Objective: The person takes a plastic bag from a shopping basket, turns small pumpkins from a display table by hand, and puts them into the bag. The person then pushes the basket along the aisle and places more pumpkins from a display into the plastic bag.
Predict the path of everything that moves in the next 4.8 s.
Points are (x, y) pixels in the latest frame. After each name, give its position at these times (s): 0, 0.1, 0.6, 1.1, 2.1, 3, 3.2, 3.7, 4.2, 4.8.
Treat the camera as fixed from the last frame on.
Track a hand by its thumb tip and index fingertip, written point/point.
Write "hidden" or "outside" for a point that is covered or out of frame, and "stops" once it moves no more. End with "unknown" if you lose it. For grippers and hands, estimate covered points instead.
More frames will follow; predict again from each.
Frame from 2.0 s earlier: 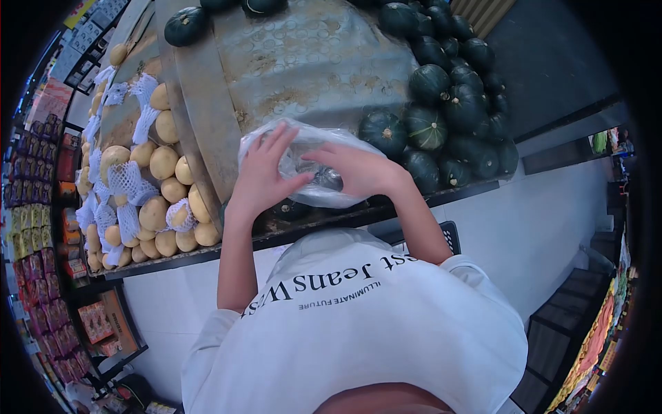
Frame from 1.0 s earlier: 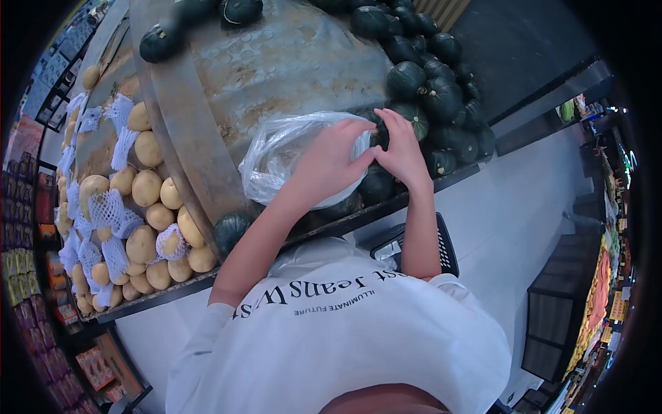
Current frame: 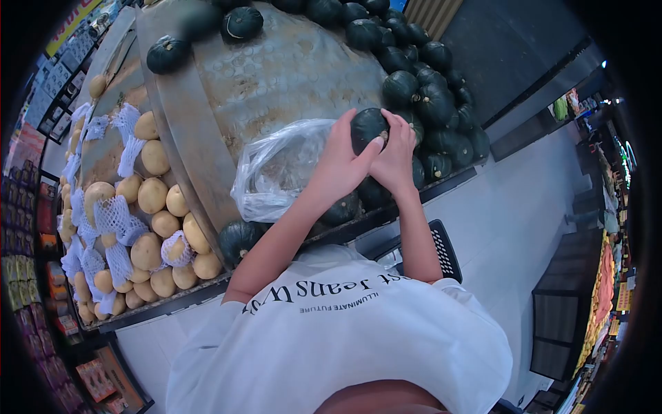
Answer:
small dark green pumpkin: (369, 131) (374, 132) (311, 163) (300, 160) (341, 164) (414, 146) (424, 146) (345, 159) (282, 173) (289, 165)
left hand: (377, 145)/(351, 110) (365, 148)/(336, 123) (324, 181)/(304, 153) (286, 164)/(293, 151) (347, 209)/(290, 145) (410, 134)/(404, 102) (414, 131)/(405, 98) (330, 155)/(319, 129) (287, 178)/(266, 154) (282, 182)/(266, 158)
right hand: (357, 153)/(385, 111) (358, 155)/(392, 110) (302, 197)/(331, 130) (340, 161)/(354, 116) (385, 142)/(322, 128) (452, 155)/(417, 123) (460, 153)/(424, 121) (347, 169)/(355, 119) (282, 186)/(266, 139) (298, 187)/(291, 139)

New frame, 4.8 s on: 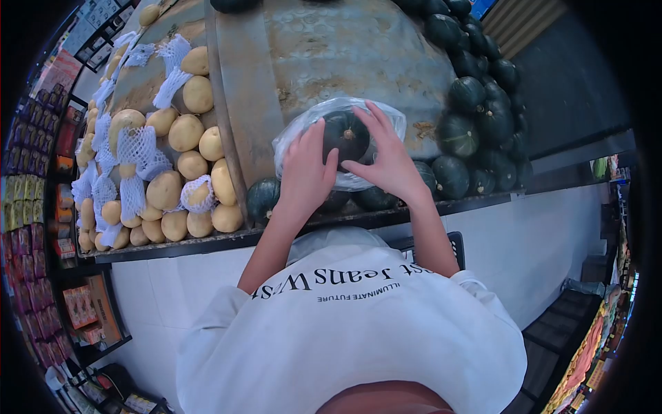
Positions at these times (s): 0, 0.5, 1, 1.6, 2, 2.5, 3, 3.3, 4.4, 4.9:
small dark green pumpkin: (375, 197) (376, 191) (377, 186) (369, 185) (366, 181) (372, 177) (365, 182) (363, 177) (372, 175) (354, 169)
left hand: (334, 152)/(323, 122) (395, 219)/(410, 201) (368, 195)/(377, 171) (368, 192)/(372, 176) (371, 193)/(369, 178) (370, 188)/(370, 174) (365, 186)/(367, 173) (364, 183)/(365, 168) (352, 154)/(375, 153) (336, 175)/(342, 131)
right hand: (350, 161)/(356, 110) (422, 189)/(432, 168) (384, 204)/(391, 171) (368, 203)/(382, 160) (366, 200)/(380, 161) (376, 185)/(384, 149) (367, 199)/(376, 153) (370, 195)/(380, 149) (361, 196)/(394, 156) (416, 182)/(408, 192)

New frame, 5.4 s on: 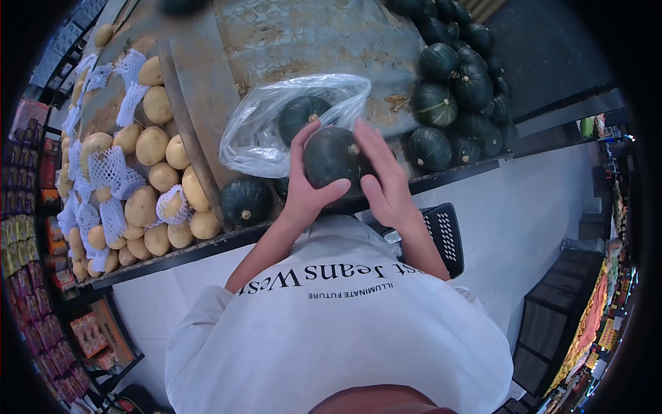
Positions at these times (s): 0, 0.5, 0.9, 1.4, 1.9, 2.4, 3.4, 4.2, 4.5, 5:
clear plastic bag: (286, 122) (286, 122) (286, 122) (286, 122) (286, 122) (286, 122) (286, 122) (286, 122) (286, 122) (288, 145)
small dark green pumpkin: (334, 158) (349, 165) (350, 169) (346, 170) (349, 172) (340, 174) (334, 162) (277, 135) (271, 136) (288, 145)
left hand: (347, 184)/(315, 122) (368, 188)/(337, 125) (369, 193)/(339, 126) (367, 192)/(338, 124) (363, 190)/(334, 122) (319, 181)/(326, 117) (306, 153)/(319, 119) (240, 141)/(277, 137) (238, 146)/(297, 165) (267, 150)/(309, 191)
right hand: (373, 174)/(381, 125) (365, 182)/(364, 132) (390, 161)/(408, 114) (349, 189)/(341, 143) (395, 156)/(398, 119) (425, 155)/(420, 114) (398, 177)/(437, 124) (265, 153)/(289, 77) (248, 140)/(262, 79) (288, 179)/(268, 112)

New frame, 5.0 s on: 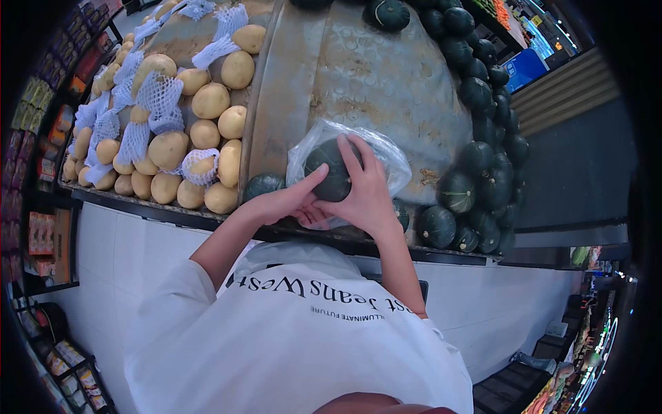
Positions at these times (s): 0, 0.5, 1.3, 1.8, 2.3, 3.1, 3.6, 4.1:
clear plastic bag: (350, 171) (347, 166) (339, 154) (333, 153) (328, 158) stops
small dark green pumpkin: (332, 170) (327, 167) (298, 152) (310, 157) (304, 154) stops
left hand: (320, 165)/(332, 216) (305, 190)/(303, 172) (275, 141)/(285, 121) (316, 170)/(317, 141) (426, 264)/(449, 234) (389, 206)/(391, 197) (385, 211)/(386, 197) (380, 214)/(384, 197)
right hand: (324, 198)/(342, 136) (320, 194)/(331, 132) (293, 176)/(295, 113) (334, 186)/(344, 146) (492, 252)/(486, 217) (380, 224)/(417, 201) (399, 218)/(423, 199) (407, 218)/(423, 211)

